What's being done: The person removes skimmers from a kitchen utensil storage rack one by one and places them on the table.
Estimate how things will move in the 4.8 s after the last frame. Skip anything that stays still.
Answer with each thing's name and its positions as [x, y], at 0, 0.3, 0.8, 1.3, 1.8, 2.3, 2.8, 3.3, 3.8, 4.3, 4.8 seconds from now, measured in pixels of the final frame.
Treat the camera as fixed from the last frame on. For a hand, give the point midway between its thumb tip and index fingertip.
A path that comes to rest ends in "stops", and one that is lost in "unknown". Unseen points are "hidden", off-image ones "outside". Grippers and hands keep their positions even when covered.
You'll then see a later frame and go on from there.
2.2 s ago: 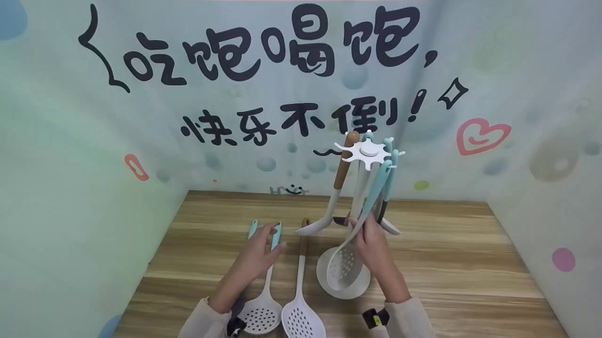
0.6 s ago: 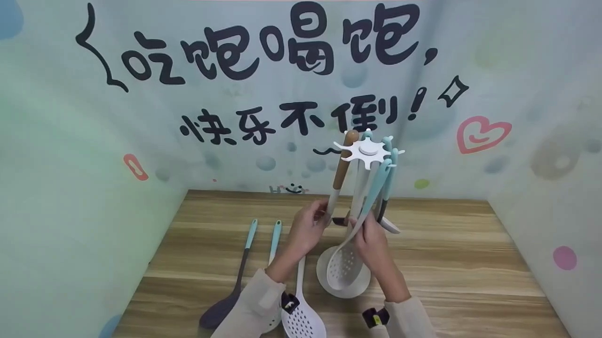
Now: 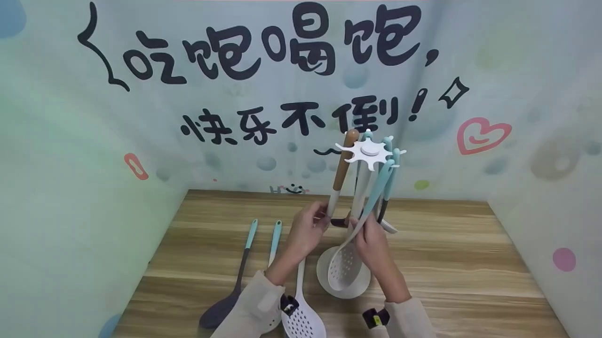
white slotted spoon with wooden handle: [332, 202] [332, 200] [327, 197] [316, 199] [306, 204] [293, 210] [273, 215] [249, 219] [227, 224] [212, 237] [205, 246]
left hand: [329, 205] [328, 205] [325, 205] [317, 207] [306, 209] [294, 211] [274, 217] [250, 219] [228, 226] [211, 236] [203, 246]

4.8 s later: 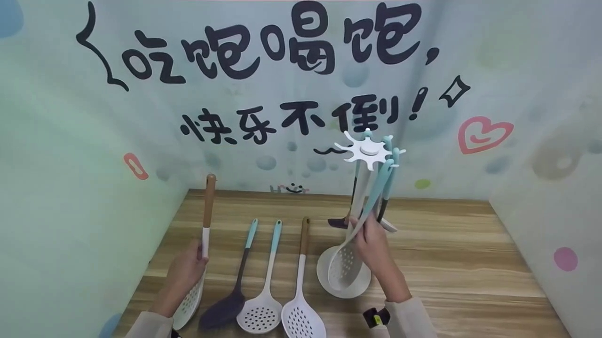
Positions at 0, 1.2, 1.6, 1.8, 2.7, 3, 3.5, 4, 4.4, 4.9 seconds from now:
white slotted spoon with wooden handle: [205, 246] [214, 266] stops
left hand: [203, 246] [209, 265] [208, 268] [208, 268] [252, 222] [290, 206] [340, 189] [358, 180] [360, 175] [360, 175]

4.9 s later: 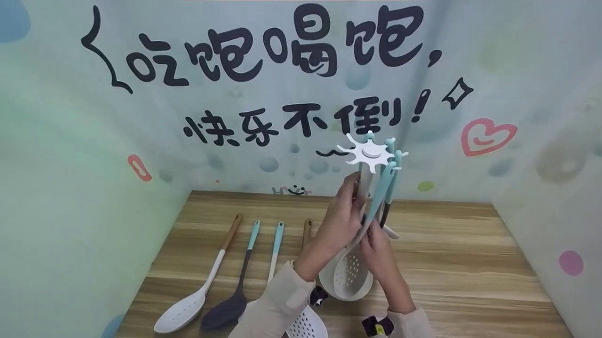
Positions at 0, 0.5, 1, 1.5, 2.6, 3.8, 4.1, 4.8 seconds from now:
beige round skimmer with teal handle: [363, 229] [363, 229] [362, 231] [362, 231] [383, 242] [391, 272] [389, 276] [383, 279]
right hand: [359, 210] [368, 219] [357, 229] [357, 229] [372, 241] [386, 272] [387, 277] [382, 278]

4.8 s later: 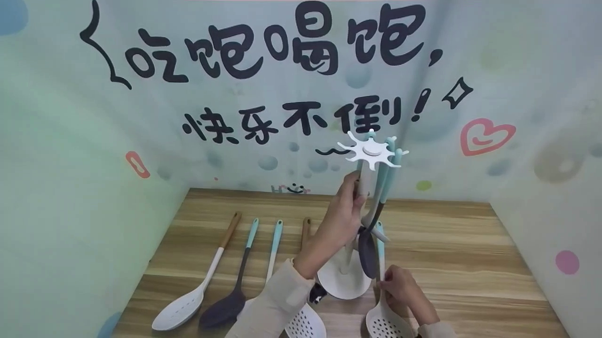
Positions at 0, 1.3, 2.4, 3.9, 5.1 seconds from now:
right hand: [380, 276] [385, 274] [387, 229] [370, 215] [378, 215]

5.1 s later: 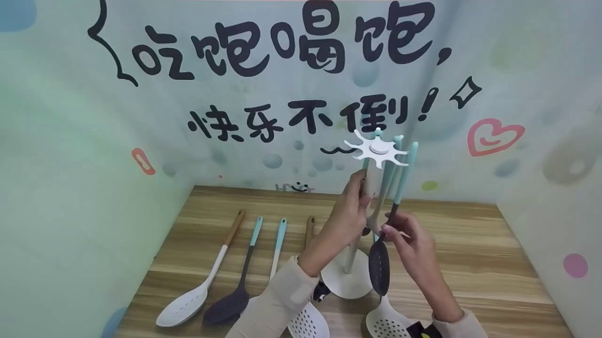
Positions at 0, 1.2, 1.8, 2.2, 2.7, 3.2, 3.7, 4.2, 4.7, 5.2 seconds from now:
dark slotted spoon with teal handle: [391, 217] [413, 232] [425, 244] [428, 253] [429, 262] [428, 268] [424, 272] [420, 277] stops
right hand: [383, 215] [406, 227] [418, 238] [422, 246] [425, 257] [424, 265] [422, 270] [417, 275] stops

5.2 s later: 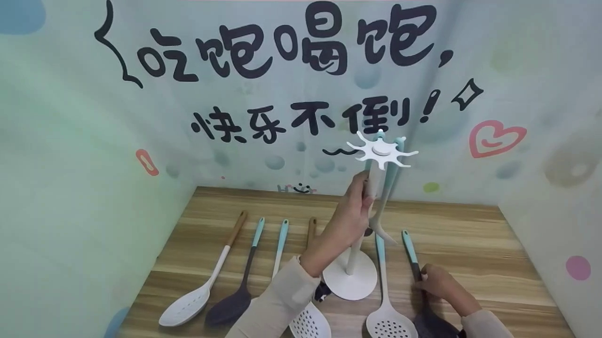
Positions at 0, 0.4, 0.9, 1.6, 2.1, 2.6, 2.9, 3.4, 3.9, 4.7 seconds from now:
gray spoon with teal handle: [382, 204] [382, 204] [382, 204] [381, 203] [383, 204] [387, 206] [389, 207] [390, 208] [391, 208] [402, 207]
right hand: [418, 274] [415, 259] [401, 232] [380, 201] [378, 200] [380, 205] [381, 207] [382, 210] [383, 210] [394, 208]

